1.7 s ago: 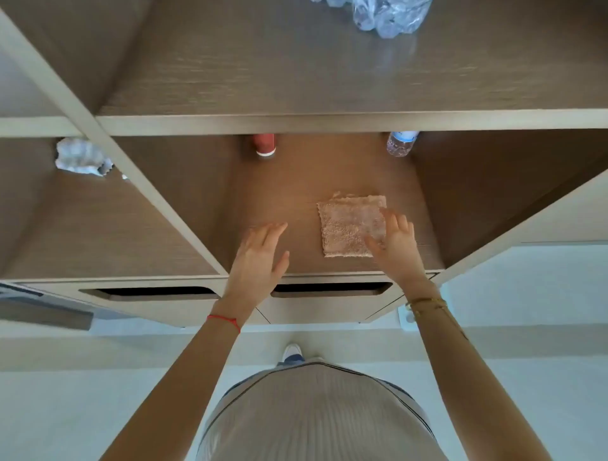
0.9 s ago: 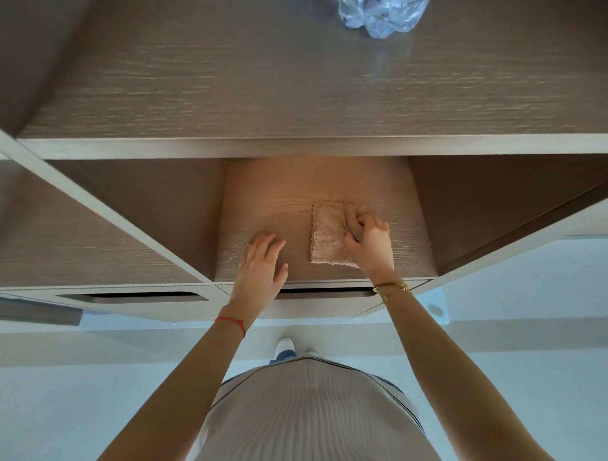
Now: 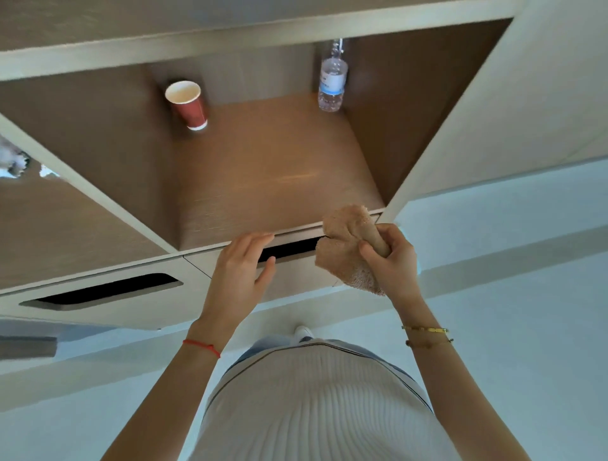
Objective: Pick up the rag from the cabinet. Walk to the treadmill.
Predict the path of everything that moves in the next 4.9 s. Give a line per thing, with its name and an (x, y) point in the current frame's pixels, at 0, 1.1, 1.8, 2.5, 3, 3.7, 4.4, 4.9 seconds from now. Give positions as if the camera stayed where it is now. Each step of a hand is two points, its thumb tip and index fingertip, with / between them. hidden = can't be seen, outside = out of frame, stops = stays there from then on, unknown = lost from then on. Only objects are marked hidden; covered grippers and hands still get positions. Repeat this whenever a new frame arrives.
tan cleaning rag: (350, 247) outside outside outside hidden hidden hidden hidden
left hand: (269, 258)/(270, 238) outside outside outside unknown
right hand: (363, 246)/(366, 236) outside outside unknown

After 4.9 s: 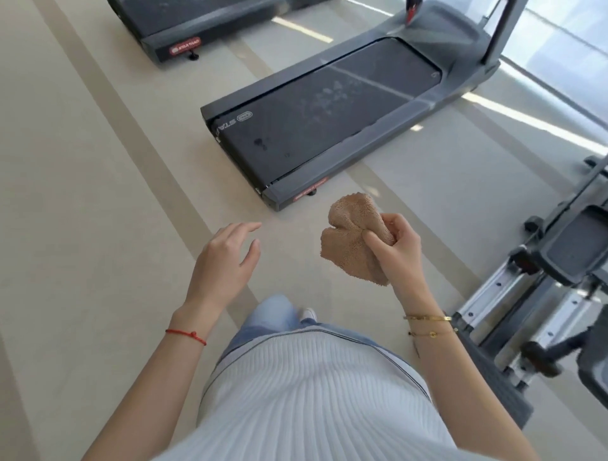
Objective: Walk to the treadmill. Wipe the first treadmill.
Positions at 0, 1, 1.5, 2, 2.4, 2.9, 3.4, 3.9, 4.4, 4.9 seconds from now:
tan cleaning rag: (355, 238) (316, 39) (307, 21) (281, 91) (276, 132) (279, 132) (267, 139) (260, 141) (246, 139) (226, 128)
left hand: (252, 243)/(256, 227) (259, 44)/(259, 40) (268, 38)/(265, 37) (263, 112)/(260, 110) (267, 149)/(263, 147) (264, 157)/(257, 153) (259, 159)/(250, 154) (258, 159)/(248, 155) (257, 157)/(247, 155) (254, 153)/(244, 148)
right hand: (367, 235)/(370, 222) (323, 36)/(321, 27) (309, 16)/(306, 12) (282, 88)/(280, 85) (277, 130)/(275, 126) (278, 139)/(271, 133) (268, 147)/(259, 143) (260, 148)/(252, 145) (246, 145)/(237, 142) (223, 135)/(216, 133)

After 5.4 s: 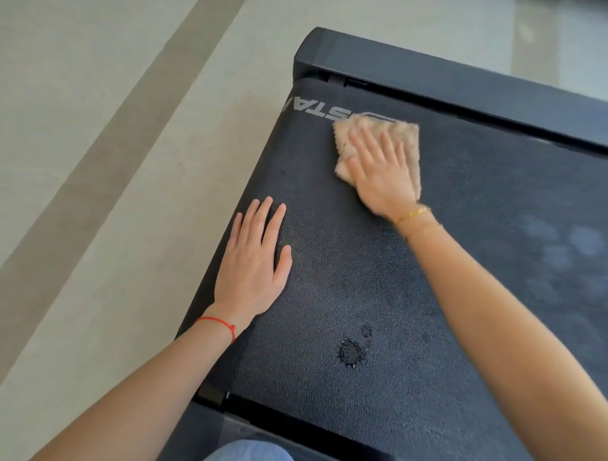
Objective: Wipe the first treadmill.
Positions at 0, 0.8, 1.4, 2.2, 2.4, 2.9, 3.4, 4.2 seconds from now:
tan cleaning rag: (378, 157) (360, 246) (310, 264) (330, 297) (324, 364) (343, 388) (387, 350) (446, 187)
left hand: (283, 245)/(277, 207) (273, 260)/(268, 223) (241, 327)/(229, 282) (241, 325)/(227, 282) (240, 326)/(228, 284) (277, 304)/(274, 264) (312, 273)/(308, 235) (317, 274)/(309, 234)
right hand: (354, 156)/(356, 129) (344, 265)/(332, 231) (290, 281)/(277, 245) (303, 317)/(297, 276) (303, 394)/(290, 349) (319, 421)/(309, 371) (360, 374)/(352, 329) (420, 185)/(427, 158)

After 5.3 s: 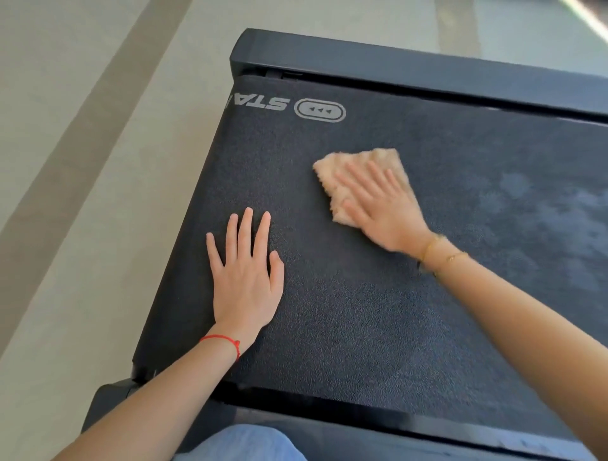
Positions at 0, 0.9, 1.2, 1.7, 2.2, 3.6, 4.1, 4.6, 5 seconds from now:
tan cleaning rag: (364, 186) (410, 257) (392, 332) (422, 189) (452, 144) (442, 328) (420, 359) (465, 295) (535, 298)
left hand: (271, 251)/(262, 216) (271, 253)/(262, 217) (293, 247)/(281, 213) (340, 238)/(332, 202) (341, 232)/(335, 196) (341, 226)/(337, 194) (341, 227)/(337, 197) (351, 238)/(342, 204) (399, 257)/(395, 221)
right hand: (350, 198)/(343, 169) (380, 268)/(380, 231) (373, 361)/(359, 316) (397, 195)/(394, 165) (428, 145)/(431, 122) (427, 363)/(405, 323) (402, 394)/(381, 351) (435, 313)/(426, 273) (505, 301)/(505, 262)

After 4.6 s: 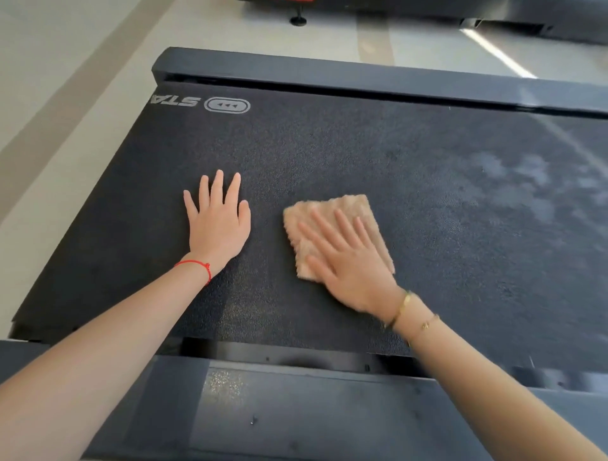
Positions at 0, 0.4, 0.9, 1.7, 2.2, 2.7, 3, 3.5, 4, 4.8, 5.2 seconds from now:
tan cleaning rag: (337, 238) (401, 236) (396, 271) (421, 139) (397, 129) (416, 212) (440, 194) (446, 254) (414, 290) (510, 241) (454, 298)
left hand: (241, 201)/(233, 172) (284, 213)/(280, 183) (323, 193)/(320, 165) (335, 191)/(329, 163) (336, 190)/(330, 162) (336, 190)/(331, 163) (336, 189)/(330, 163) (335, 192)/(330, 165) (335, 192)/(329, 167) (338, 200)/(330, 173) (391, 204)/(387, 177)
right hand: (311, 256)/(303, 222) (375, 241)/(375, 209) (379, 291)/(369, 255) (401, 141)/(399, 122) (381, 128)/(378, 110) (402, 231)/(384, 202) (417, 203)/(411, 176) (431, 271)/(417, 237) (395, 314)/(380, 274) (481, 240)/(482, 211) (434, 322)/(423, 280)

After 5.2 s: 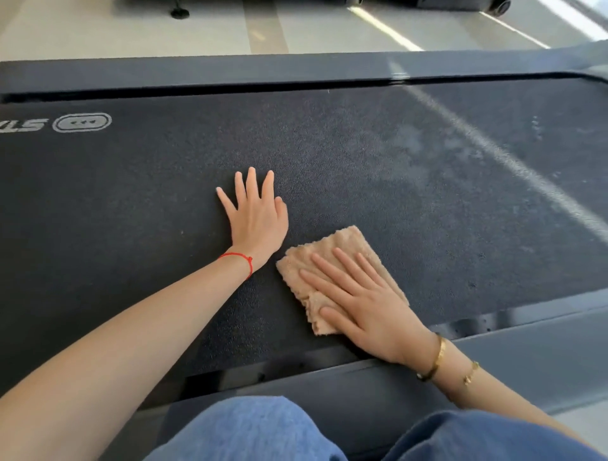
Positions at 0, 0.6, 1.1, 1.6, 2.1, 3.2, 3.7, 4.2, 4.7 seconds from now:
tan cleaning rag: (338, 280) (367, 182) (336, 141) (366, 104) (393, 98) (404, 174) (398, 277) (405, 260) (408, 204)
left hand: (276, 198)/(268, 170) (303, 180)/(292, 154) (302, 180)/(293, 153) (303, 180)/(293, 154) (304, 180)/(292, 153) (304, 183)/(294, 158) (307, 205)/(295, 179) stops
right hand: (324, 308)/(308, 270) (350, 196)/(337, 171) (319, 149)/(308, 128) (348, 104)/(345, 87) (373, 98)/(373, 83) (390, 184)/(380, 160) (387, 307)/(367, 271) (389, 285)/(371, 251) (384, 215)/(377, 186)

